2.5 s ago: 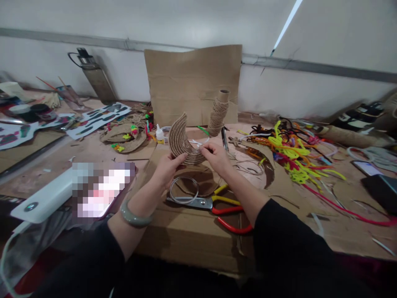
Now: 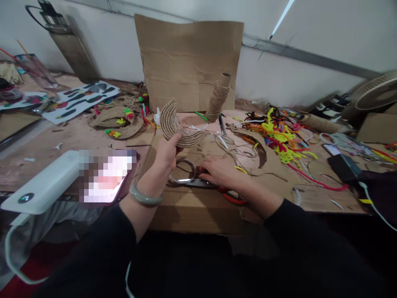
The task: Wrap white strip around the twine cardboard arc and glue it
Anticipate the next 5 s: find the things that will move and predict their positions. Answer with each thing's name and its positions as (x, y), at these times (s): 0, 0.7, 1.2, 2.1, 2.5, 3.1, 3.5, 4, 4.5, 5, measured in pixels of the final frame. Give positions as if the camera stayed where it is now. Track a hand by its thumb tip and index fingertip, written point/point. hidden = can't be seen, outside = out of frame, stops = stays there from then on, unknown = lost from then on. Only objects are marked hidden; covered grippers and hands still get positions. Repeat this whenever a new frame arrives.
twine-covered cardboard crescent: (176, 133) (175, 135) (176, 134) (193, 149) stops
thin tape roll: (183, 171) (208, 163) (208, 163) (208, 163) (208, 163) (208, 163) (208, 163) (208, 163) (208, 163) hidden
loose length of jute twine: (227, 151) (228, 149) (215, 139) (214, 131) (221, 124) (201, 140) (198, 141) stops
left hand: (183, 132)/(180, 132) (181, 132)/(178, 132) (183, 133)/(180, 132) (182, 131)/(179, 131) (184, 133)/(180, 132) (192, 138)/(188, 135) (193, 139)/(188, 135) stops
right hand: (200, 173)/(200, 172) (228, 144)/(223, 143) (215, 143)/(215, 142) (212, 134)/(211, 135) (223, 124)/(220, 126) (203, 142)/(199, 144) (200, 145)/(197, 147) (200, 143)/(198, 148) stops

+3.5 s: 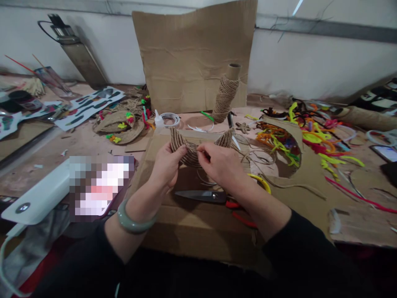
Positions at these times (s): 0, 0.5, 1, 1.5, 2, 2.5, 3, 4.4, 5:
twine-covered cardboard crescent: (194, 155) (193, 155) (192, 156) (193, 157) (193, 158) (192, 159) (192, 159) (191, 161) (191, 163)
loose length of jute twine: (198, 147) (197, 148) (197, 148) (197, 149) (196, 151) (195, 151) (194, 153) (197, 165) (198, 167)
left hand: (191, 145)/(186, 141) (192, 144)/(187, 141) (192, 145)/(187, 140) (193, 147)/(190, 141) (194, 148)/(190, 142) (193, 147)/(188, 143) (194, 148)/(189, 143) (196, 151)/(191, 145) (199, 152)/(196, 148)
right hand: (200, 152)/(198, 153) (199, 151)/(199, 155) (201, 151)/(199, 154) (202, 152)/(201, 156) (198, 154)/(199, 159) (197, 155)/(198, 158) (195, 155)/(197, 157) (195, 158)/(198, 155) (194, 158)/(198, 158)

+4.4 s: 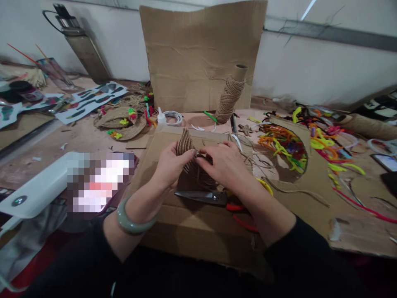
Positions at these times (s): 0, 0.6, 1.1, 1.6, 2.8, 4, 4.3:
twine-covered cardboard crescent: (193, 161) (193, 163) (194, 160) (186, 148) (187, 155) stops
loose length of jute twine: (198, 166) (199, 167) (200, 168) (196, 164) (203, 155) (204, 153) (203, 156)
left hand: (199, 151)/(194, 144) (202, 152)/(199, 148) (203, 151)/(202, 149) (186, 139)/(180, 133) (192, 145)/(190, 139) (200, 151)/(199, 148) (198, 150)/(196, 144)
right hand: (197, 158)/(200, 155) (196, 158)/(200, 159) (202, 153)/(202, 156) (189, 164)/(198, 160) (205, 154)/(202, 156) (206, 155)/(196, 150) (202, 160)/(194, 143)

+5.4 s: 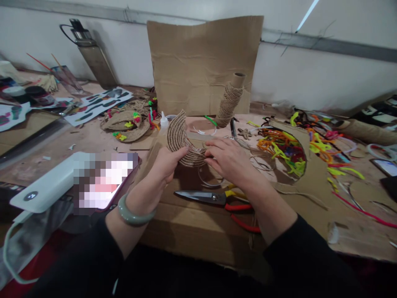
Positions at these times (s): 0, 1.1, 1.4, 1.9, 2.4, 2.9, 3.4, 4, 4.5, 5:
twine-covered cardboard crescent: (184, 150) (187, 153) (186, 150) (181, 144) (181, 141) (181, 142) (178, 140) (175, 140) (170, 136) (168, 134)
scissors with red and yellow handles: (222, 199) (222, 199) (222, 199) (222, 199) (222, 199) (222, 199) (222, 199) (222, 200) (220, 197) (243, 186)
loose length of jute twine: (206, 157) (209, 158) (205, 155) (206, 152) (205, 150) (205, 152) (207, 149) (233, 159) stops
right hand: (206, 157)/(206, 157) (211, 154)/(203, 154) (203, 156)/(205, 163) (203, 151)/(205, 161) (203, 149)/(203, 158) (203, 152)/(205, 159) (208, 143)/(205, 146) (242, 198)/(234, 192) (243, 205)/(229, 188) (245, 206)/(243, 184)

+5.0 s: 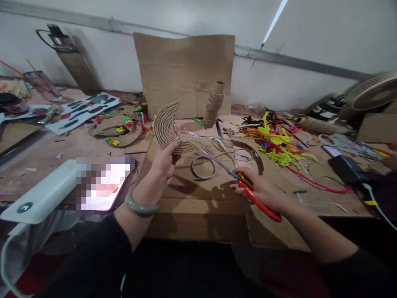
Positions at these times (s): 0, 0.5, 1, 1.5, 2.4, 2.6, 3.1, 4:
twine-covered cardboard crescent: (165, 135) (174, 136) (175, 137) (175, 139) (166, 133) (166, 133) (171, 134) (177, 134)
scissors with red and yellow handles: (232, 173) (227, 170) (225, 169) (224, 168) (198, 186) stops
left hand: (182, 140)/(177, 140) (188, 144)/(185, 143) (189, 145)/(185, 143) (189, 144)/(185, 143) (182, 139)/(177, 140) (182, 139)/(178, 140) (187, 143)/(182, 142) (191, 144)/(188, 142)
right hand: (235, 190)/(232, 173) (229, 183)/(223, 172) (226, 183)/(221, 172) (226, 181)/(221, 171) (205, 186)/(199, 179) (215, 179)/(208, 176) (245, 169)/(240, 159) (194, 145)/(195, 152)

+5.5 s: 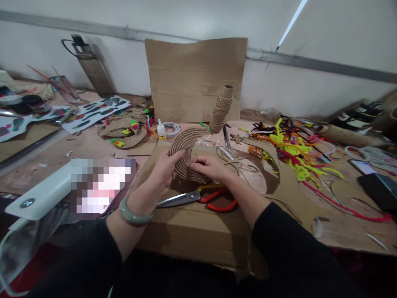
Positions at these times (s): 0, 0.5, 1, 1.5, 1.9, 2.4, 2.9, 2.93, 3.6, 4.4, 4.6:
twine-covered cardboard crescent: (180, 152) (185, 163) (185, 163) (185, 163) (183, 157) (180, 151) (175, 149) (176, 148) (172, 145) (177, 150) (184, 149)
left hand: (187, 151)/(186, 150) (195, 157)/(195, 156) (195, 158)/(195, 156) (193, 158)/(193, 157) (192, 155)/(191, 155) (187, 150)/(184, 148) (179, 143)/(178, 142) (181, 144)/(180, 143) (185, 148)/(182, 144) (172, 142)/(171, 141) (177, 144)/(174, 144)
right hand: (189, 165)/(193, 170) (195, 152)/(200, 159) (197, 149)/(200, 160) (194, 151)/(199, 161) (192, 157)/(194, 164) (190, 163)/(193, 168) (194, 153)/(198, 161) (194, 152)/(198, 160) (200, 145)/(201, 156) (204, 144)/(206, 152) (209, 141)/(208, 146)

